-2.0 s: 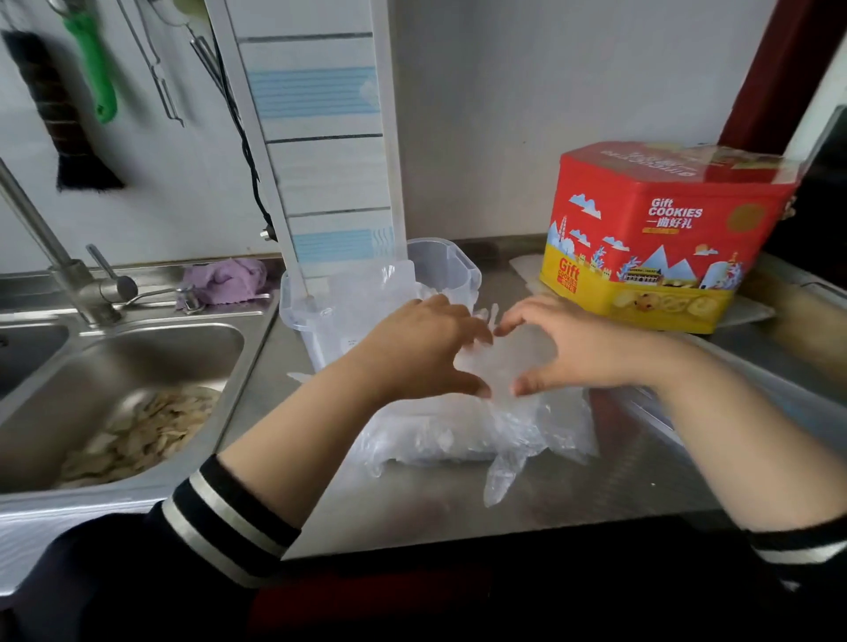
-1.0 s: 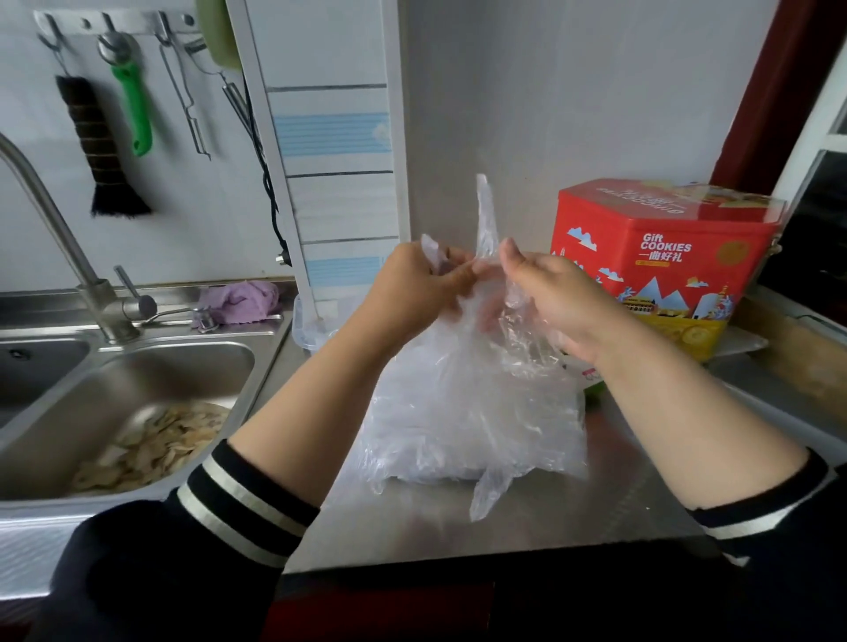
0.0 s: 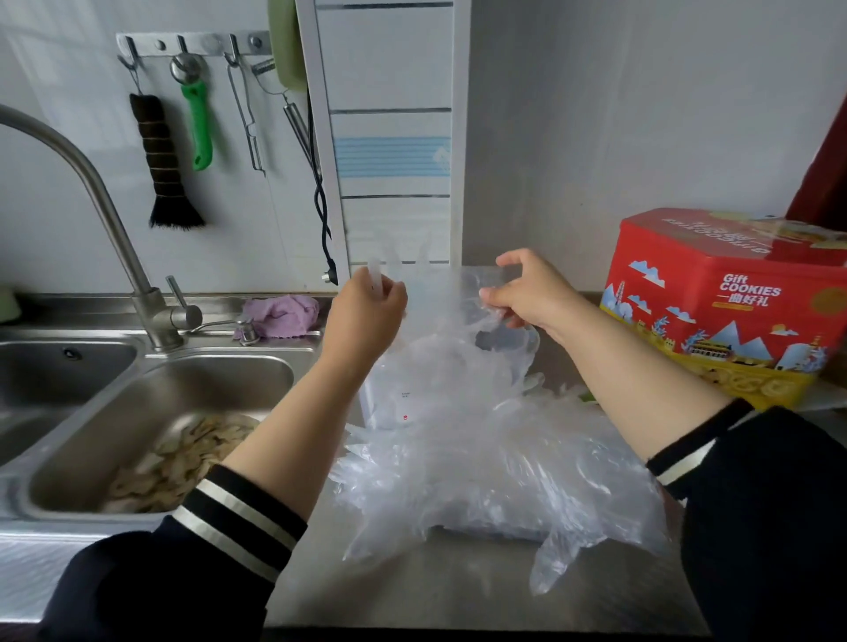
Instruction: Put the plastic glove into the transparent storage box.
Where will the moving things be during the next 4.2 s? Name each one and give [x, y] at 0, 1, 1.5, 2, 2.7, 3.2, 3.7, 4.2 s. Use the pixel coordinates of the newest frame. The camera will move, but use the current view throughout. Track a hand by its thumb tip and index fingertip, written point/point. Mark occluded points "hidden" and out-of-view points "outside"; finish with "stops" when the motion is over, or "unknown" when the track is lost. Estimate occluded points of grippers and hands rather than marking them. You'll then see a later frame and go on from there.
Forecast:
clear plastic glove: hidden hidden [537, 432] [509, 340] [411, 338] [436, 355] hidden hidden
left hand: [390, 289]/[387, 309] [446, 314]/[444, 320] [568, 432]/[544, 394] [471, 282]/[495, 288] [387, 274]/[393, 268] [417, 336]/[409, 345] [547, 447]/[537, 393] [508, 418]/[509, 413]
right hand: [481, 294]/[497, 265] [516, 355]/[533, 363] [550, 426]/[550, 429] [537, 323]/[534, 318] [440, 330]/[462, 345] [447, 315]/[458, 331] [542, 492]/[542, 443] [569, 398]/[571, 401]

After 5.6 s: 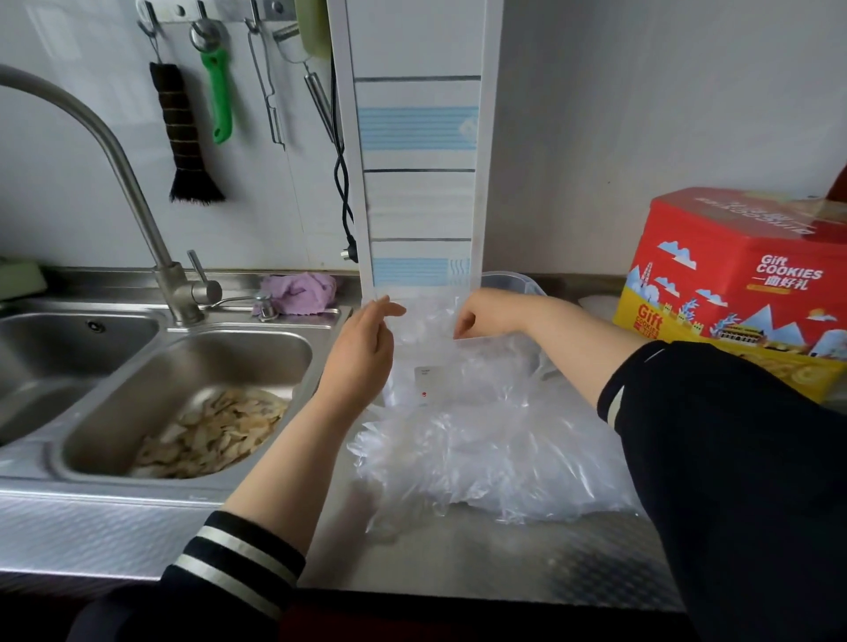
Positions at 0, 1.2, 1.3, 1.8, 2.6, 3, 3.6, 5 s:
clear plastic glove: hidden [578, 330] [562, 286] [452, 301] [459, 328] hidden hidden hidden
clear plastic glove: hidden hidden hidden hidden hidden [543, 450] [564, 365] [450, 317]
left hand: [376, 324]/[399, 308] [408, 343]/[411, 325] [418, 351]/[417, 334] [412, 362]/[402, 347] [407, 361]/[394, 342] [399, 357]/[387, 338] [397, 357]/[384, 337] [388, 353]/[383, 336]
right hand: [464, 338]/[459, 343] [575, 313]/[574, 311] [566, 271]/[563, 263] [452, 303]/[448, 299] [507, 330]/[513, 331] [544, 468]/[551, 431] [572, 338]/[572, 346] [481, 309]/[483, 308]

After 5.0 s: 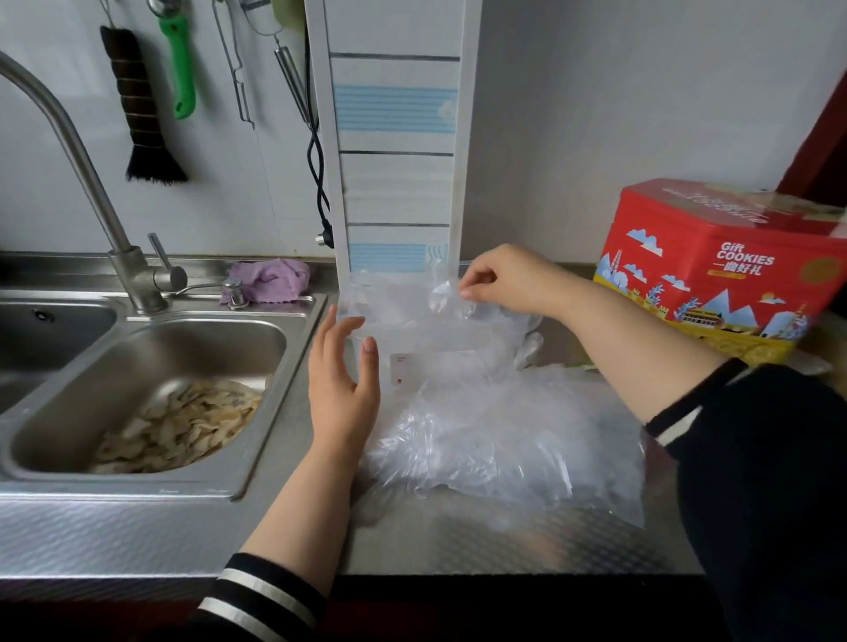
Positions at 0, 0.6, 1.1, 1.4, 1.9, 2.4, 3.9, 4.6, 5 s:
clear plastic glove: hidden [531, 435] [550, 346] [508, 222] [424, 287] [409, 304] hidden hidden hidden
clear plastic glove: hidden hidden hidden hidden hidden hidden [518, 361] [449, 259] [435, 295]
left hand: [369, 337]/[363, 321] [367, 338]/[362, 320] [365, 336]/[362, 319] [363, 336]/[360, 316] [362, 336]/[362, 319] [363, 336]/[363, 319] [358, 336]/[353, 319] [434, 259]/[430, 227] [429, 308]/[429, 270]
right hand: [461, 293]/[463, 292] [525, 429]/[531, 414] [537, 305]/[535, 306] [511, 173]/[506, 171] [414, 308]/[412, 307] [410, 318]/[421, 330] [533, 314]/[517, 309] [455, 259]/[464, 192] [441, 299]/[454, 321]

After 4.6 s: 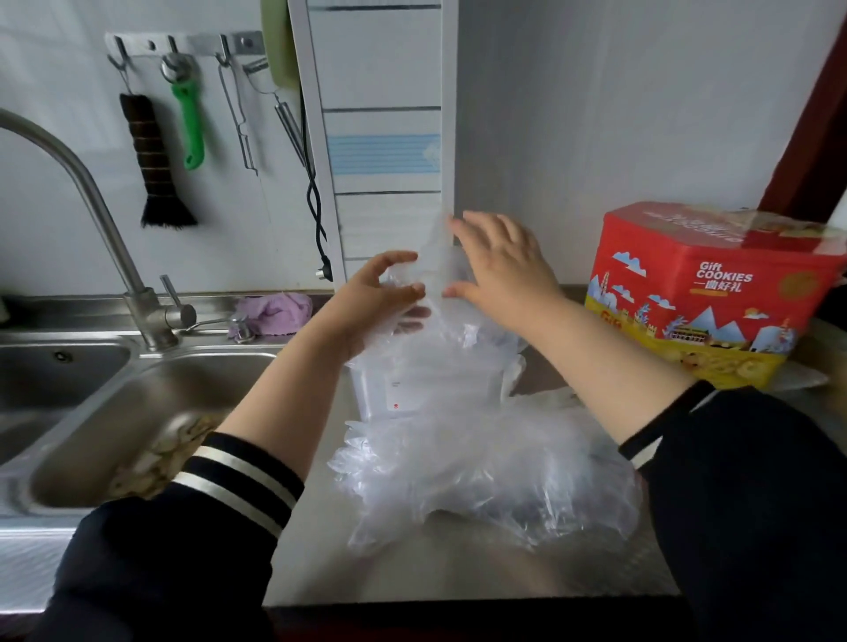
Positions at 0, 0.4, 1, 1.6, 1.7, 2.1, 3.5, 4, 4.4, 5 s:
clear plastic glove: [437, 291] [428, 325] [423, 334] [444, 343] hidden hidden hidden hidden hidden hidden
clear plastic glove: hidden hidden hidden hidden hidden [524, 448] [568, 395] [552, 413] [540, 421] [531, 391]
left hand: [423, 292]/[419, 262] [423, 337]/[423, 301] [412, 282]/[417, 287] [427, 317]/[431, 322] [480, 345]/[482, 345] [520, 437]/[511, 407] [535, 349]/[524, 356] [553, 381]/[551, 374] [531, 377]/[518, 353] [498, 339]/[509, 349]
right hand: [443, 291]/[449, 229] [433, 329]/[447, 348] [423, 345]/[447, 371] [479, 321]/[475, 329] [507, 334]/[502, 338] [538, 442]/[558, 408] [609, 415]/[607, 442] [566, 392]/[574, 380] [591, 380]/[581, 376] [551, 388]/[581, 329]

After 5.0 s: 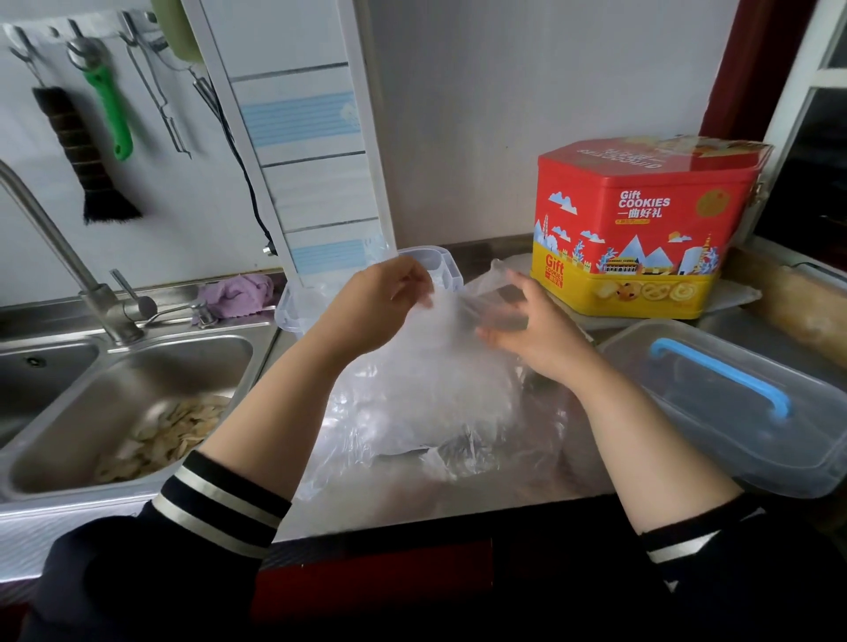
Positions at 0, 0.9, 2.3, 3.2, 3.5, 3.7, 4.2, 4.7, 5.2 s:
clear plastic glove: [450, 331] [391, 286] [375, 300] hidden hidden hidden hidden hidden hidden
clear plastic glove: hidden hidden [478, 366] [378, 267] [379, 285] [387, 290] [389, 292] hidden hidden
clear plastic glove: hidden hidden hidden hidden hidden hidden hidden [431, 398] [416, 368]
left hand: [417, 286]/[429, 295] [377, 307]/[361, 281] [468, 374]/[464, 320] [354, 231]/[344, 220] [347, 253]/[349, 250] [368, 273]/[361, 268] [368, 270]/[366, 266] [436, 357]/[430, 337] [428, 325]/[415, 340]
right hand: [473, 327]/[504, 269] [443, 268]/[432, 279] [491, 329]/[493, 309] [425, 238]/[441, 211] [425, 251]/[430, 220] [433, 263]/[426, 241] [432, 268]/[436, 267] [446, 371]/[451, 366] [473, 339]/[472, 332]

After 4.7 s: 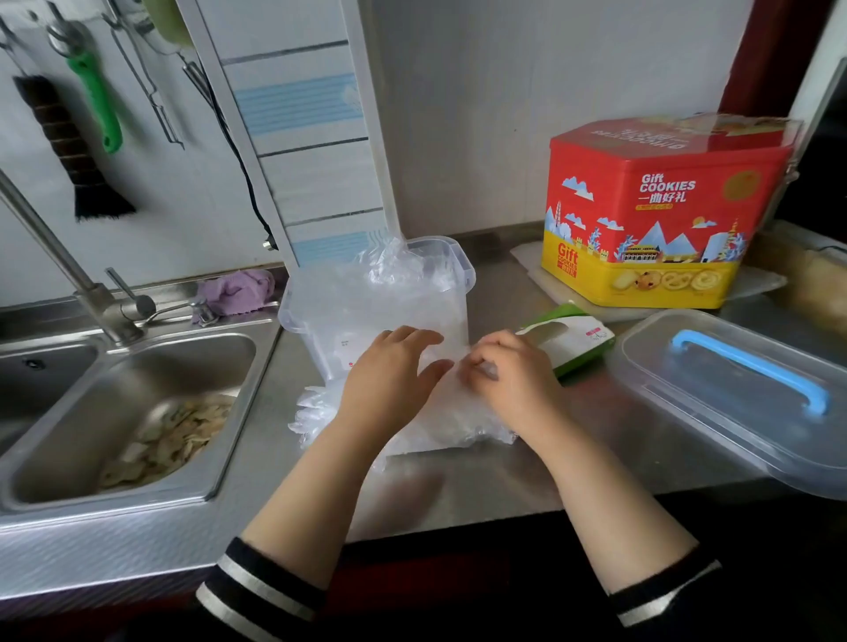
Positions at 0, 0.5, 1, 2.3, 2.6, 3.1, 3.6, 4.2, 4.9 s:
clear plastic glove: [443, 397] [429, 367] [390, 271] [383, 302] hidden hidden hidden hidden hidden
clear plastic glove: hidden hidden hidden hidden [419, 393] [437, 369] [406, 249] [398, 280] [381, 290]
left hand: [449, 355]/[442, 333] [441, 322]/[427, 338] [404, 214]/[396, 221] [389, 270]/[399, 305] [409, 272]/[423, 269] [449, 341]/[424, 351] [387, 212]/[388, 204] [386, 284]/[368, 274] [431, 361]/[423, 345]
right hand: [459, 368]/[463, 363] [488, 336]/[487, 328] [501, 330]/[509, 313] [492, 339]/[498, 331] [450, 383]/[457, 363] [487, 339]/[485, 333] [502, 338]/[511, 309] [511, 337]/[512, 313] [446, 388]/[443, 376]

